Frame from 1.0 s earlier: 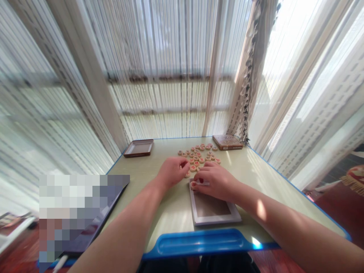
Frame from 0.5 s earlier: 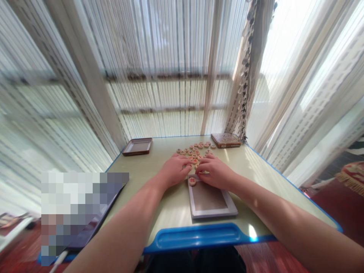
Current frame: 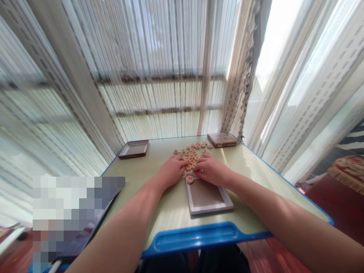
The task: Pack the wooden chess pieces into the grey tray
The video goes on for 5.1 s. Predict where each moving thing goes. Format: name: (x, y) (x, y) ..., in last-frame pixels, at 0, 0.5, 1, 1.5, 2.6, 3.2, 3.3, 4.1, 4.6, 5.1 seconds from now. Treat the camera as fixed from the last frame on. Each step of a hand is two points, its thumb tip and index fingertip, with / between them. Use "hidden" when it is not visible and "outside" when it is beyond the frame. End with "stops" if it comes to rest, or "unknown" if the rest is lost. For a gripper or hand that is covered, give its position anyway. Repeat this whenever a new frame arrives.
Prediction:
round wooden chess piece with red character: hidden hidden hidden hidden (184, 160) (194, 165) (196, 164) (194, 184) stops
left hand: (186, 166)/(192, 164) (190, 167)/(188, 168) (189, 166)/(191, 167) (188, 167)/(190, 168) (186, 162)/(187, 159) (197, 165)/(197, 161) (197, 164)/(196, 162) (186, 167)/(184, 173) (188, 168)/(185, 175) (188, 169)/(184, 176)
right hand: (196, 173)/(194, 175) (195, 173)/(194, 174) (196, 172)/(194, 174) (196, 172)/(194, 173) (201, 160)/(198, 148) (196, 168)/(194, 165) (196, 169)/(195, 165) (197, 185)/(196, 183) (196, 184)/(193, 185) (194, 186)/(193, 186)

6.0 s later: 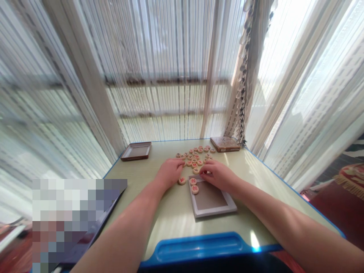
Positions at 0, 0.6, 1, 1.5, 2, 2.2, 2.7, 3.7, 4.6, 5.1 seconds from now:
left hand: (181, 166)/(187, 162) (182, 166)/(184, 166) (195, 164)/(192, 161) (197, 170)/(197, 166) (189, 165)/(189, 168) (190, 164)/(191, 167) (186, 161)/(187, 163) (180, 167)/(191, 164) (181, 159)/(185, 156) (173, 157)/(179, 154)
right hand: (203, 174)/(200, 175) (199, 174)/(199, 175) (199, 168)/(196, 166) (197, 173)/(195, 168) (194, 181)/(192, 175) (193, 181)/(192, 178) (193, 182)/(191, 177) (199, 167)/(195, 168) (199, 153)/(198, 147) (189, 154)/(188, 151)

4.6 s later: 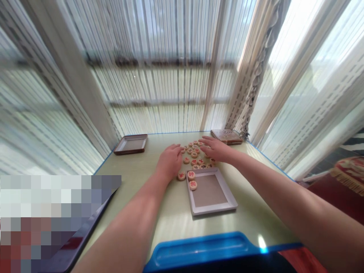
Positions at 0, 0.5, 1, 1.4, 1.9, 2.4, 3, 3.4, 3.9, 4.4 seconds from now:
left hand: (179, 153)/(184, 150) (171, 152)/(177, 147) (178, 154)/(184, 153) (179, 155)/(185, 153) (182, 159)/(188, 159) (179, 156)/(184, 158) (172, 157)/(180, 152) (172, 158)/(179, 153) (177, 154)/(181, 154) (178, 170)/(175, 177)
right hand: (199, 147)/(198, 141) (188, 148)/(186, 145) (200, 151)/(193, 147) (209, 153)/(205, 153) (207, 154)/(202, 152) (203, 155)/(201, 155) (206, 155)/(202, 154) (200, 158)/(199, 158) (197, 158)/(199, 157) (201, 156)/(198, 154)

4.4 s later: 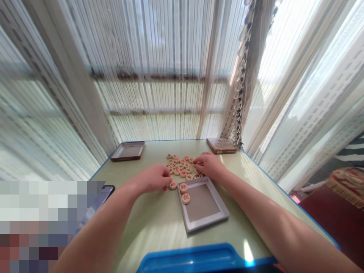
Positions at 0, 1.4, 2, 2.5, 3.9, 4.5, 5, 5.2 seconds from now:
round wooden chess piece with red character: (196, 162) (197, 193) (196, 207) (193, 198) (185, 184) stops
left hand: (172, 178)/(169, 185) (181, 181)/(176, 190) (180, 180)/(178, 189) (182, 177)/(178, 187) (176, 169)/(181, 168) (178, 170)/(183, 170) (179, 171)/(177, 172) (177, 170)/(177, 170)
right hand: (196, 164)/(194, 162) (202, 195)/(201, 194) (202, 212)/(203, 203) (197, 202)/(201, 198) (196, 181)/(193, 178) (197, 177)/(194, 179) (196, 173)/(194, 175) (197, 171)/(195, 173)

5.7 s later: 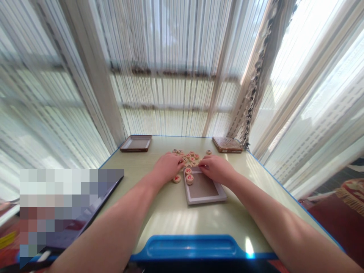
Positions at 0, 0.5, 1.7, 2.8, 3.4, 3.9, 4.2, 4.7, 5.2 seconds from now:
round wooden chess piece with red character: hidden (181, 161) (203, 174) (199, 190) (192, 187) stops
left hand: (185, 163)/(184, 163) (181, 163)/(184, 162) (183, 159)/(186, 155) (177, 156)/(184, 159) (178, 159)/(184, 163) (171, 157)/(177, 160) (169, 158)/(176, 159) (177, 160)/(184, 154) (181, 158)/(182, 152)
right hand: (202, 166)/(199, 168) (202, 166)/(200, 168) (200, 181)/(202, 176) (202, 189)/(203, 189) (195, 188)/(196, 188) (197, 188)/(199, 189) (199, 174)/(202, 177) (203, 161)/(199, 158) (214, 159)/(210, 159)

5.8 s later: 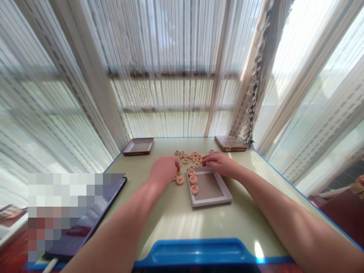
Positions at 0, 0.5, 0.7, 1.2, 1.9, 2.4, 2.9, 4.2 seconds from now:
left hand: (171, 170)/(178, 172) (177, 168)/(183, 169) (179, 159)/(187, 154) (187, 159)/(188, 157) (184, 159)/(189, 161) (180, 156)/(182, 155) (182, 157)/(181, 154) (179, 149)/(182, 158)
right hand: (207, 162)/(201, 163) (204, 158)/(200, 160) (205, 156)/(200, 160) (204, 157)/(200, 162) (202, 163)/(196, 162) (206, 159)/(202, 159) (205, 161)/(200, 155) (207, 157)/(202, 160)

